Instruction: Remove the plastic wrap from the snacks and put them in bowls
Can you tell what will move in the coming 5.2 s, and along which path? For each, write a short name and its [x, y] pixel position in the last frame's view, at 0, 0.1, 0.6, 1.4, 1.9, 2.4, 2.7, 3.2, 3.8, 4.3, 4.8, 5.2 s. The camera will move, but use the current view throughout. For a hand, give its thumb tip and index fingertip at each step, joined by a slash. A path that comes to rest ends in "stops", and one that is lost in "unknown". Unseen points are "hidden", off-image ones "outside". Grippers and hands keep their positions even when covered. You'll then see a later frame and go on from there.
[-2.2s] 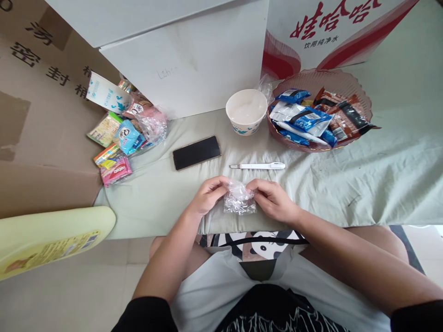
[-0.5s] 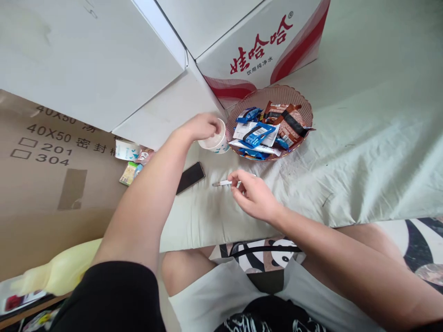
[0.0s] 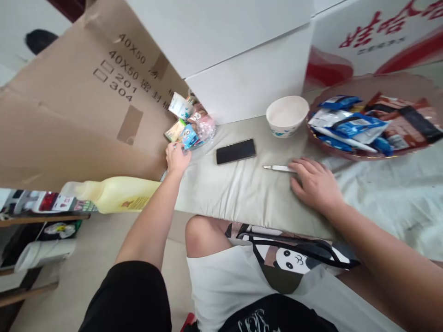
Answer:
white utility knife: [285, 169] [285, 169] [285, 169] [281, 180] [298, 165] [303, 162] stops
yellow snack bars: [176, 145] [176, 145] [173, 146] [250, 180] [234, 179] [261, 184] [260, 184] [269, 190] [253, 179] [275, 177] [272, 177] [266, 183]
clear plastic wrap sheet: [176, 145] [176, 145] [173, 146] [250, 179] [234, 179] [262, 186] [257, 184] [268, 187] [257, 177] [267, 176] [261, 176] [247, 189]
left hand: [190, 153]/[187, 146] [185, 156]/[178, 147] [183, 152]/[174, 149] [244, 174]/[258, 170] [229, 178]/[249, 169] [259, 181]/[258, 184] [253, 175]/[254, 179] [265, 186]/[264, 184] [231, 162]/[229, 164] [238, 174]/[241, 173] [239, 171]/[240, 173] [239, 206]/[240, 214]
right hand: [293, 176]/[287, 167] [292, 177]/[287, 169] [293, 177]/[286, 171] [292, 183]/[277, 180] [307, 169]/[296, 164] [278, 189]/[268, 182] [273, 192]/[267, 184] [276, 186]/[274, 186] [297, 177]/[291, 177] [316, 171]/[309, 171] [293, 179]/[289, 181] [284, 190]/[288, 199]

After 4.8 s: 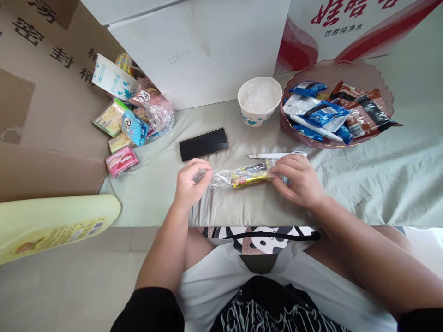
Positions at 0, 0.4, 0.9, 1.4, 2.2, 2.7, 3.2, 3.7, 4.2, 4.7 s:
yellow snack bars: [251, 176] [244, 184] [243, 188] [240, 188] [240, 191] [285, 162] [307, 139] [328, 116] stops
clear plastic wrap sheet: [239, 176] [225, 196] [228, 203] [229, 204] [226, 199] [234, 189] [241, 185] [243, 186] [243, 189] [246, 186]
left hand: [212, 172]/[213, 174] [217, 217]/[219, 226] [231, 187]/[227, 170] [226, 183]/[219, 187] [218, 165]/[221, 169] [212, 157]/[209, 166] [218, 157]/[212, 165] [221, 157]/[212, 167] [222, 161]/[215, 170] [216, 176]/[215, 168]
right hand: [271, 175]/[267, 178] [263, 188]/[266, 196] [259, 191]/[254, 193] [246, 199]/[234, 194] [249, 191]/[238, 183] [283, 173]/[264, 162] unknown

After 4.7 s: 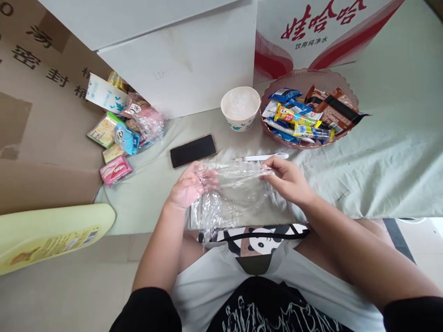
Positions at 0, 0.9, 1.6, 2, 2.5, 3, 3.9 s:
clear plastic wrap sheet: [230, 189] [228, 176] [231, 174] [230, 172] [224, 176] [224, 179] [233, 179]
left hand: [201, 182]/[202, 174] [181, 165]/[178, 163] [197, 169]/[191, 162] [192, 167]/[191, 169] [179, 164]/[178, 168] [177, 158]/[174, 164] [213, 173]/[208, 176]
right hand: [261, 173]/[260, 174] [269, 159]/[270, 142] [269, 164]/[265, 152] [271, 161]/[269, 163] [255, 182]/[257, 163] [257, 171]/[262, 173] [259, 179]/[258, 169]

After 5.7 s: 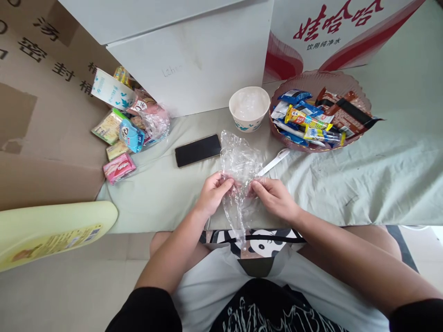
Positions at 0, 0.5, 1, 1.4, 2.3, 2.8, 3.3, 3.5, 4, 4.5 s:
clear plastic wrap sheet: [239, 177] [236, 175] [241, 191] [238, 195] [239, 191] [240, 194] [214, 189] [243, 142] [251, 101] [250, 102]
left hand: [236, 180]/[232, 179] [230, 185]/[226, 173] [227, 188]/[224, 192] [219, 183]/[220, 179] [218, 182]/[223, 185] [240, 194]/[240, 179] [221, 182]/[221, 176] [253, 132]/[238, 131] [255, 100]/[254, 97] [254, 94]/[258, 90]
right hand: [249, 183]/[248, 193] [257, 183]/[250, 168] [260, 184]/[261, 188] [246, 200]/[253, 204] [252, 185]/[255, 185] [251, 198]/[256, 200] [276, 171]/[273, 173] [314, 151]/[311, 157] [351, 133]/[353, 143] [333, 148]/[332, 156]

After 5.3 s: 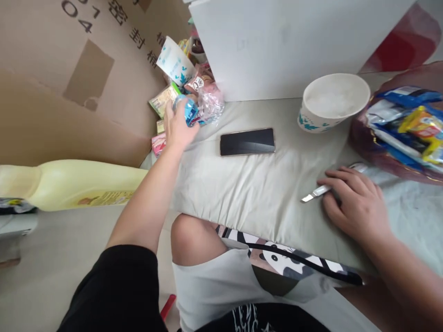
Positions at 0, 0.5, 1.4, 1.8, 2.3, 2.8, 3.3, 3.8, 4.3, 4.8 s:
white utility knife: [323, 189] [323, 189] [311, 187] [340, 168] [348, 174] stops
light blue snack packets: [186, 111] [201, 137] [297, 182] [280, 173] [278, 173] [293, 187] [291, 181] [297, 182] [291, 183] [289, 184]
clear plastic wrap sheet: [186, 111] [203, 137] [299, 184] [283, 178] [276, 173] [285, 185] [298, 184] [292, 186] [284, 201] [283, 210]
left hand: [197, 120]/[190, 110] [188, 121]/[204, 118] [297, 196]/[296, 163] [276, 177]/[275, 164] [274, 170]/[268, 168] [256, 166]/[251, 159] [272, 180]/[272, 165] [271, 202]/[276, 208] [280, 192]/[275, 176] [289, 178]/[279, 184]
right hand: [326, 191]/[317, 184] [327, 189]/[318, 183] [324, 193]/[315, 186] [350, 177]/[340, 167] [321, 189]/[313, 180] [327, 196]/[323, 198] [335, 202]/[334, 188] [359, 210]/[342, 200] [318, 202]/[315, 207] [285, 216]/[286, 186]

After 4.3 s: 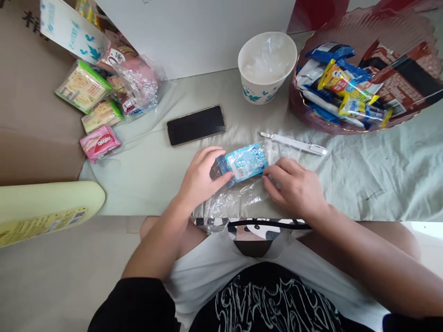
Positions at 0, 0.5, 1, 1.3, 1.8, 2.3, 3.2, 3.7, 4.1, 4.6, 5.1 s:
light blue snack packets: [244, 163] [242, 164] [248, 167] [256, 160] [267, 151] outside [373, 48] stops
clear plastic wrap sheet: [239, 183] [237, 192] [239, 181] [239, 177] [242, 177] [239, 175] [248, 180] [242, 173] [243, 165] [243, 163] [247, 157]
left hand: [233, 175]/[227, 160] [233, 160]/[230, 167] [230, 162]/[232, 159] [225, 157]/[234, 155] [224, 160]/[230, 157] [223, 160]/[224, 162] [205, 159]/[227, 141] [177, 119]/[184, 145] [202, 145]/[198, 134] [198, 146]/[189, 135] [203, 144]/[182, 121]
right hand: [267, 176]/[267, 181] [243, 195]/[236, 168] [259, 191]/[247, 161] [270, 182]/[257, 150] [275, 157]/[263, 141] outside [284, 145]/[290, 151] [297, 141]/[306, 124] [310, 142]/[310, 141] [295, 151]/[290, 138] [303, 146]/[293, 146]

